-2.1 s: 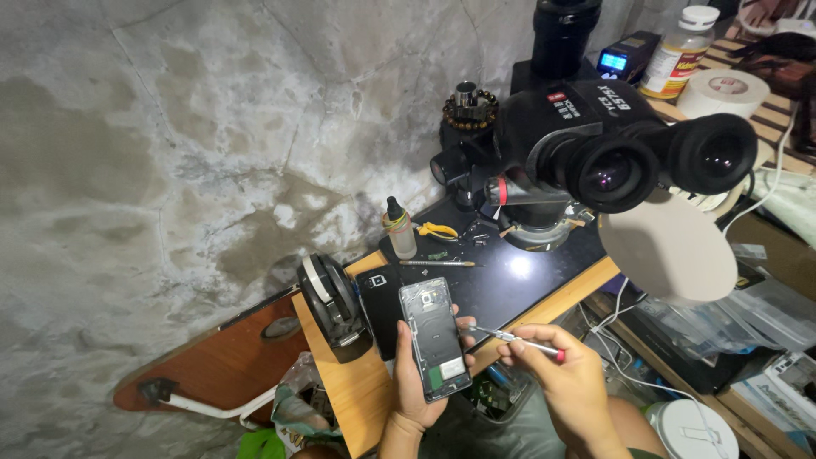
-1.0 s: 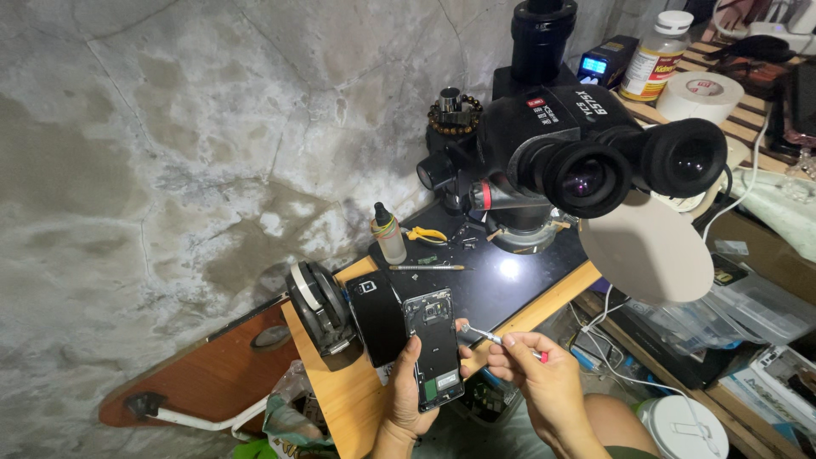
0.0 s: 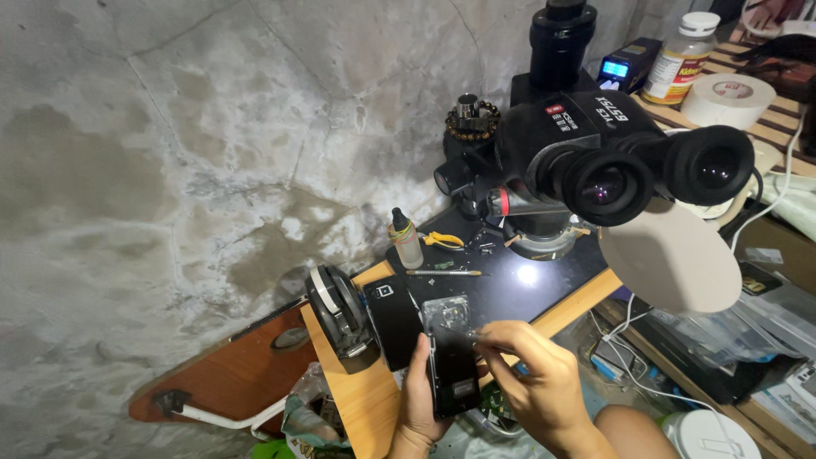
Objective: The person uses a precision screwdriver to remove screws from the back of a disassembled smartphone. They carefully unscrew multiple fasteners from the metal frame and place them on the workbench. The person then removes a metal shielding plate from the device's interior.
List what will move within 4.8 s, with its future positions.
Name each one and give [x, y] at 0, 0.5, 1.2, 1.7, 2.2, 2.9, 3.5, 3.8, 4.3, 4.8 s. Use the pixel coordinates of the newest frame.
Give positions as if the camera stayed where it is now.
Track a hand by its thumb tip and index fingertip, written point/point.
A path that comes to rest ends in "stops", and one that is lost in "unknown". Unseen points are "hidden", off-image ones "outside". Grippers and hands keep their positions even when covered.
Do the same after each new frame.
black smartphone with exposed back: [451, 356] [450, 358] [453, 360] [455, 361] [463, 365] [465, 363] [467, 364] [470, 366] [475, 369] [476, 368]
silver precision screwdriver with red cap: [491, 342] hidden hidden hidden hidden hidden hidden hidden [513, 340] [519, 342]
left hand: [418, 335]/[466, 340] [420, 336]/[463, 344] [423, 337]/[463, 347] [426, 338]/[457, 329] [436, 338]/[471, 333] [438, 334]/[472, 327] [441, 334]/[475, 327] [445, 335]/[477, 327] [452, 337]/[490, 339] [456, 337]/[493, 338]
right hand: [488, 351]/[488, 337] [471, 343]/[476, 330] [470, 343]/[471, 332] [472, 342]/[469, 331] [476, 336]/[475, 322] [486, 342]/[485, 328] [488, 342]/[489, 327] [489, 337]/[496, 328] [501, 346]/[506, 334] [504, 344]/[511, 334]

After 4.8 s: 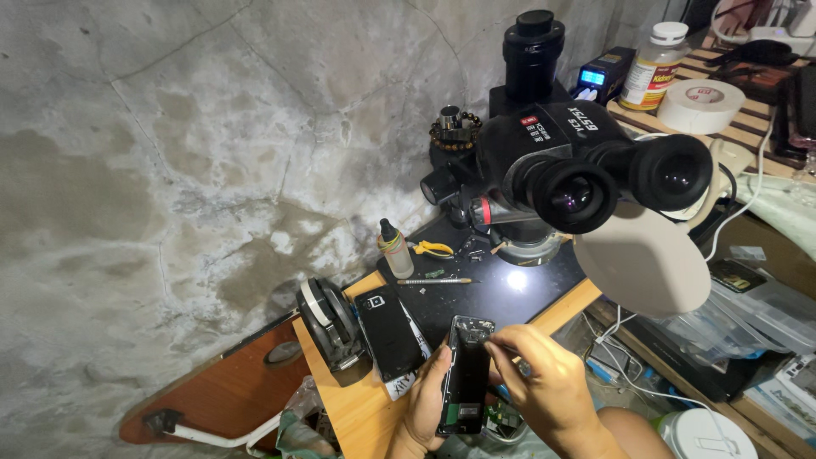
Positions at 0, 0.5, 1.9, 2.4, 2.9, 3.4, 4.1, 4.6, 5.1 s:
black smartphone with exposed back: [467, 375] [472, 375] [470, 376] [470, 375] [468, 373] [445, 368] [449, 369] [455, 374] [455, 373]
silver precision screwdriver with red cap: [505, 347] hidden hidden hidden [518, 343] [526, 349] [531, 347] [508, 345] [506, 344]
left hand: [445, 344]/[483, 344] [449, 344]/[484, 341] [448, 344]/[483, 341] [446, 341]/[483, 341] [444, 343]/[481, 339] [408, 344]/[458, 330] [417, 345]/[461, 330] [429, 348]/[473, 346] [431, 347]/[475, 347]
right hand: [490, 349]/[496, 339] [490, 350]/[492, 327] [496, 349]/[490, 325] [497, 354]/[490, 326] [505, 345]/[503, 328] [530, 352]/[525, 342] [534, 349]/[529, 341] [503, 351]/[504, 338] [495, 347]/[503, 338]

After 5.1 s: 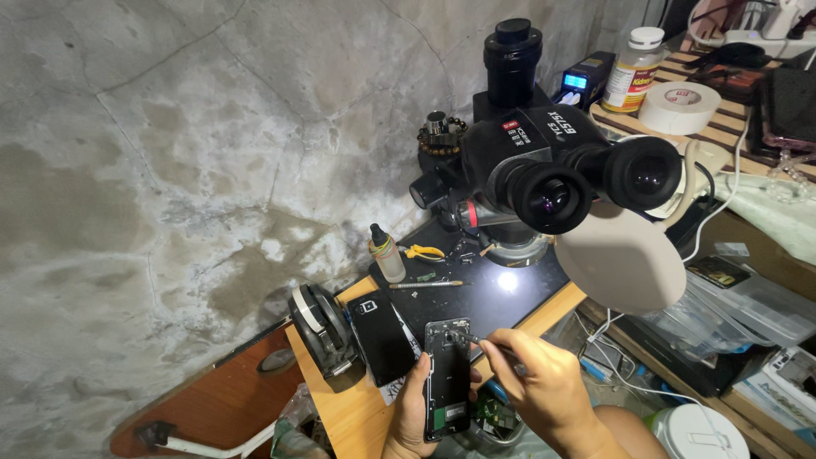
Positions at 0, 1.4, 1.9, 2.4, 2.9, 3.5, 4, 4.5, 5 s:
silver precision screwdriver with red cap: [496, 347] hidden hidden hidden hidden hidden [506, 344] [521, 348] [513, 348]
left hand: [423, 352]/[467, 351] [425, 351]/[468, 355] [426, 349]/[474, 347] [427, 347]/[474, 346] [427, 346]/[472, 347] [428, 348]/[475, 347] [426, 348]/[470, 341] [405, 345]/[453, 334] [411, 347]/[462, 339]
right hand: [485, 350]/[493, 341] [483, 349]/[482, 337] [484, 347]/[480, 330] [486, 348]/[479, 327] [487, 350]/[482, 332] [486, 352]/[481, 329] [500, 349]/[497, 333] [521, 351]/[516, 343] [513, 351]/[508, 341]

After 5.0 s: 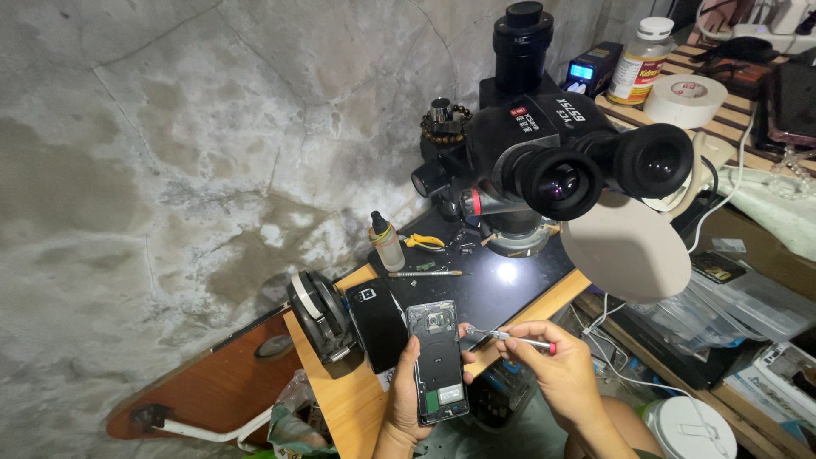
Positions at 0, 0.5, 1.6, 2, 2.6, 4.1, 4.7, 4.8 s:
black smartphone with exposed back: [437, 361] [434, 361] [431, 375] [437, 379] stops
silver precision screwdriver with red cap: [513, 338] [512, 341] [494, 328] [500, 331] [502, 336] [490, 335] stops
left hand: [411, 335]/[462, 329] [407, 335]/[458, 326] [400, 340]/[448, 327] [401, 338]/[428, 313] [404, 337]/[432, 312] stops
right hand: [513, 341]/[508, 331] [512, 343]/[507, 336] [496, 332]/[494, 325] [498, 334]/[498, 327] [500, 342]/[500, 333] [486, 343]/[490, 334] [486, 345]/[485, 327] [492, 343]/[484, 326]

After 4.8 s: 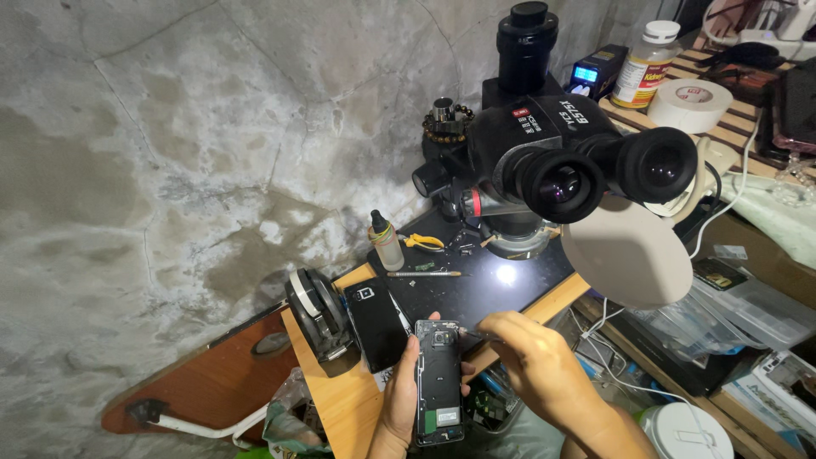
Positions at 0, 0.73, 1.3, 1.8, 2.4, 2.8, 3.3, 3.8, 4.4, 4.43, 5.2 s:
black smartphone with exposed back: [440, 380] [440, 380] [439, 380] [436, 380] [435, 380] [434, 380] [435, 381] [419, 374] [412, 360] stops
silver precision screwdriver with red cap: [491, 337] [495, 337] [498, 339] [503, 340] [500, 342] [503, 336] [501, 336] [504, 367] [514, 401] [514, 403] [493, 403]
left hand: [409, 337]/[436, 314] [410, 335]/[439, 313] [409, 335]/[438, 312] [403, 332]/[458, 333] [404, 332]/[460, 332] [403, 334]/[435, 311] [405, 336]/[437, 314] [381, 339]/[409, 307] [373, 337]/[420, 316] [372, 337]/[418, 315] [368, 338]/[410, 313]
right hand: [491, 343]/[484, 326] [492, 346]/[488, 323] [493, 345]/[493, 328] [504, 348]/[501, 336] [502, 349]/[502, 344] [505, 341]/[503, 331] [493, 341]/[493, 332] [505, 370]/[501, 362] [512, 408]/[511, 396] [512, 408]/[511, 397] [492, 411]/[491, 402]

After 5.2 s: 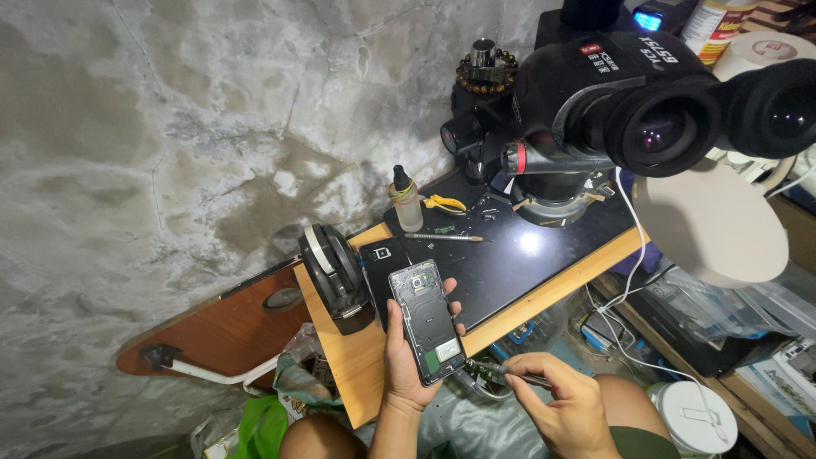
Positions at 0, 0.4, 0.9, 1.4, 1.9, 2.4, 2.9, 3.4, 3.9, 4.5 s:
silver precision screwdriver with red cap: [514, 372] [504, 370] [504, 364] [500, 359] [497, 358] [500, 359] [502, 353] [517, 345] [528, 331] [478, 386]
left hand: [388, 298]/[433, 276] [397, 299]/[441, 282] [413, 305]/[438, 279] [393, 301]/[435, 277] [393, 302]/[438, 279] [395, 299]/[437, 277] [396, 299]/[438, 277] [397, 298]/[436, 276] [407, 303]/[454, 292] [389, 296]/[450, 288]
right hand: [513, 380]/[512, 371] [498, 376]/[505, 365] [499, 371]/[500, 352] [498, 369]/[495, 353] [496, 371]/[489, 352] [501, 370]/[493, 349] [497, 368]/[495, 343] [521, 355]/[514, 338] [540, 333]/[532, 323] [483, 394]/[481, 379]

